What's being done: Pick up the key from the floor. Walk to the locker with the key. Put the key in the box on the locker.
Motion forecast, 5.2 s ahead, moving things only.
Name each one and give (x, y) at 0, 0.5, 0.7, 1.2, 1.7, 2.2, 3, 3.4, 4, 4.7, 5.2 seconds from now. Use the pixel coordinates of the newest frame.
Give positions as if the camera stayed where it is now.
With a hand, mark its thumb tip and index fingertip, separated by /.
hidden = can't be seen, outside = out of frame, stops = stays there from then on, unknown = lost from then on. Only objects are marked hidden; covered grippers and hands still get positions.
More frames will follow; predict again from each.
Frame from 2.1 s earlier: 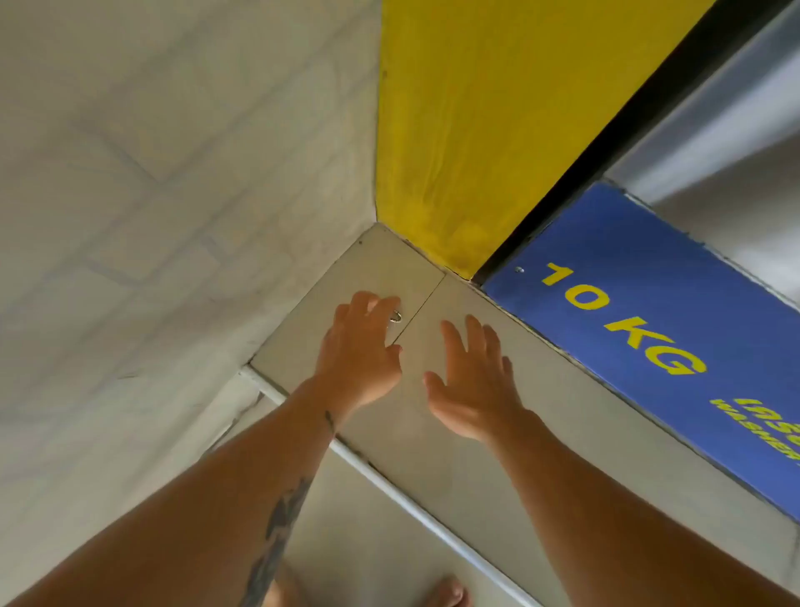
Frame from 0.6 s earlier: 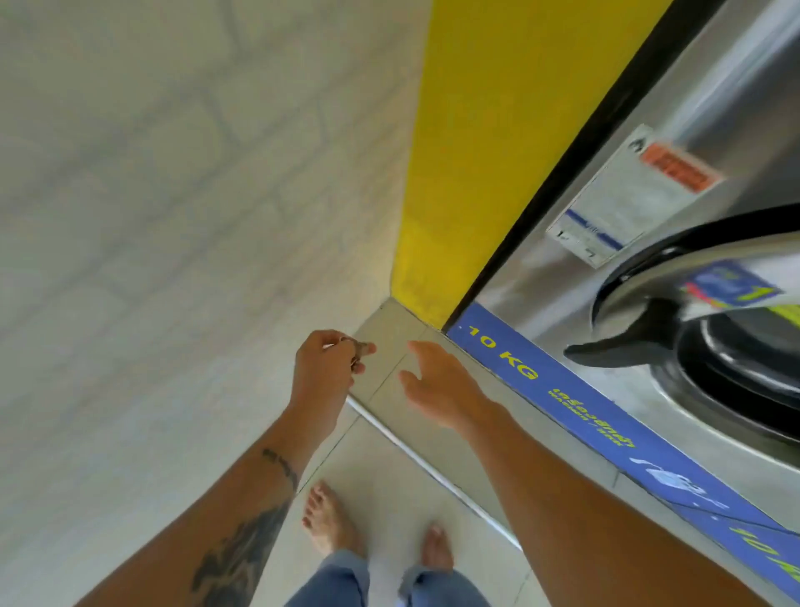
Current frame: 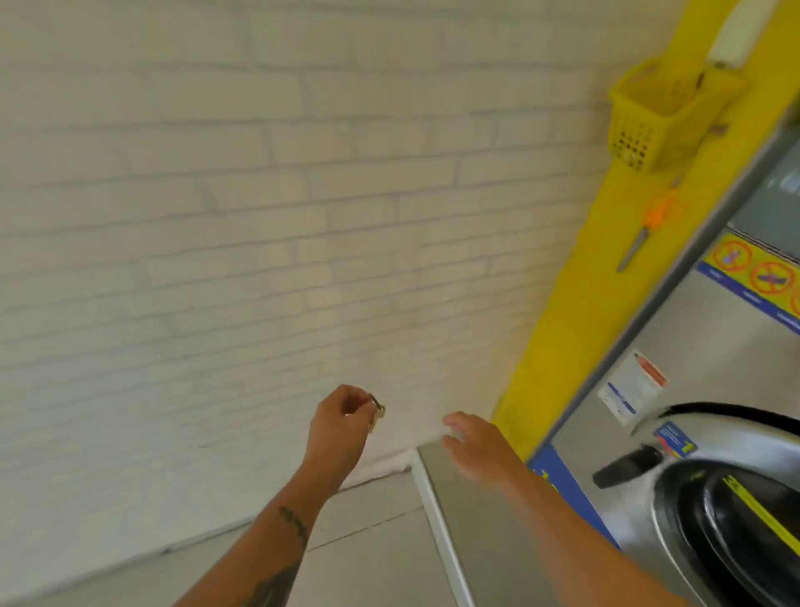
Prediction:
small metal keys on a ring: (378, 409) outside outside hidden hidden hidden hidden hidden hidden hidden hidden
left hand: (357, 410)/(362, 410) outside outside unknown
right hand: (436, 439)/(434, 420) outside outside unknown

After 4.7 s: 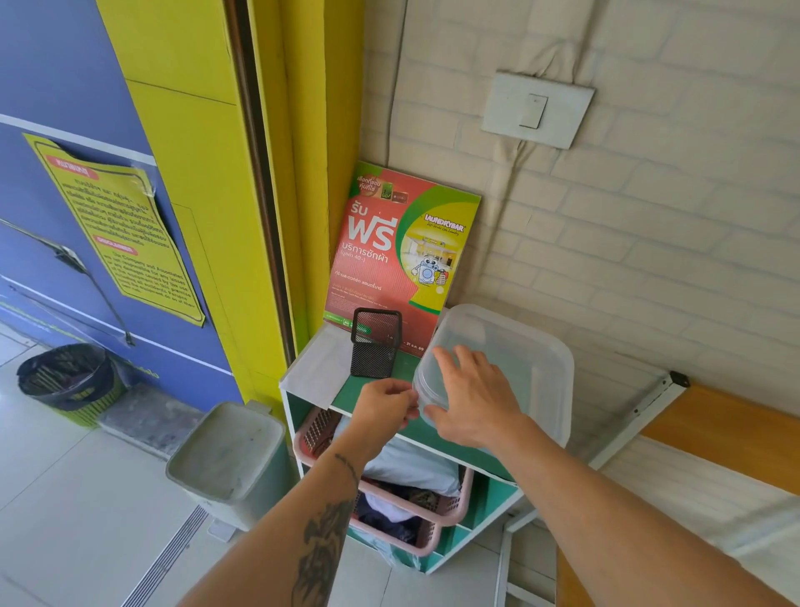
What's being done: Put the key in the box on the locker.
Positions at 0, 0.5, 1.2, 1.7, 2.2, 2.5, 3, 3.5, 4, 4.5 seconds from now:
clear plastic lid: (502, 370) (501, 369) (508, 362) (501, 363) (505, 366) (533, 360) (702, 459) (713, 574) (655, 591) (644, 581)
left hand: (409, 397)/(415, 399) (409, 397)/(415, 397) (409, 398)/(415, 399) (424, 348)/(437, 348) (453, 360)/(442, 338) (479, 351)/(473, 326) (646, 450)/(632, 413) (661, 575)/(646, 535) outside/(599, 578) (651, 582)/(637, 559)
right hand: (425, 406)/(438, 349) (425, 402)/(437, 348) (451, 377)/(453, 347) (456, 404)/(452, 375) (557, 391)/(575, 369) (594, 401)/(616, 372) (796, 524)/outside outside/(787, 598) outside/(704, 604) outside/(717, 588)

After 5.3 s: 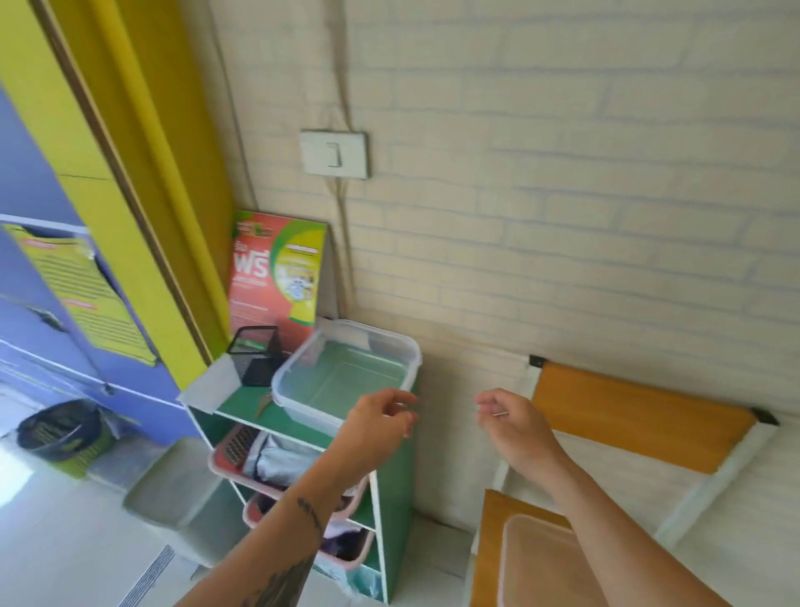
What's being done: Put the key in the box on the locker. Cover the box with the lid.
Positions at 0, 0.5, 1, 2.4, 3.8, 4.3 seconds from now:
small metal keys on a ring: (264, 403) (266, 398) (268, 394) (329, 359) (341, 399) (341, 399)
left hand: (401, 417)/(412, 404) (255, 385)/(275, 374) (268, 400)/(271, 383) (312, 353)/(327, 353) (485, 457)/(507, 455) (534, 555)/(525, 533)
right hand: (474, 409)/(467, 397) (348, 384)/(350, 370) (372, 406)/(400, 372) (372, 421)/(404, 366) (569, 528)/(575, 505) outside/(626, 600)

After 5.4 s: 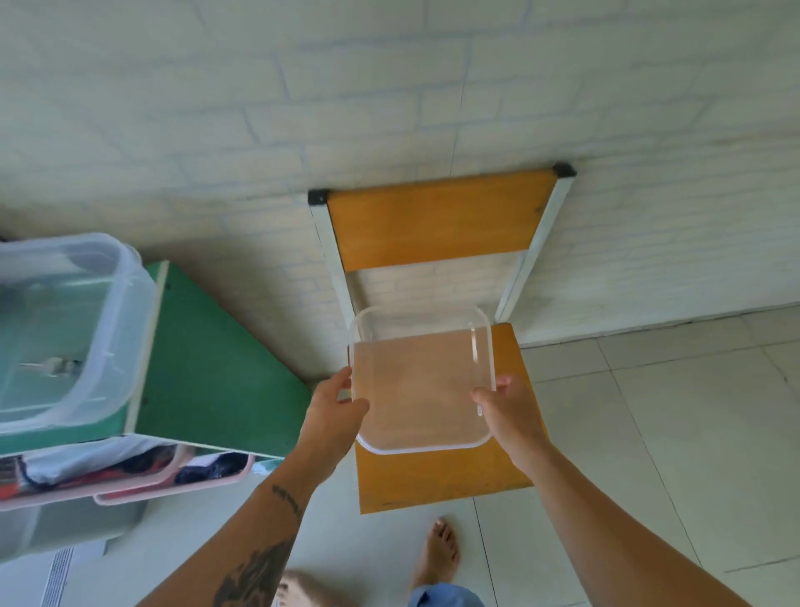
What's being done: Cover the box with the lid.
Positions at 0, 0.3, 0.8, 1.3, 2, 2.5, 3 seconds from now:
clear plastic lid: (422, 378) (381, 318) (154, 255) outside outside (19, 326) (22, 330)
left hand: (360, 404)/(355, 366) (284, 362)/(280, 309) outside outside outside outside outside
right hand: (472, 387)/(490, 380) (447, 342)/(469, 328) (244, 270)/(279, 250) (1, 336)/(38, 330) (15, 351)/(46, 332) (1, 326)/(35, 259) (6, 331)/(41, 259)

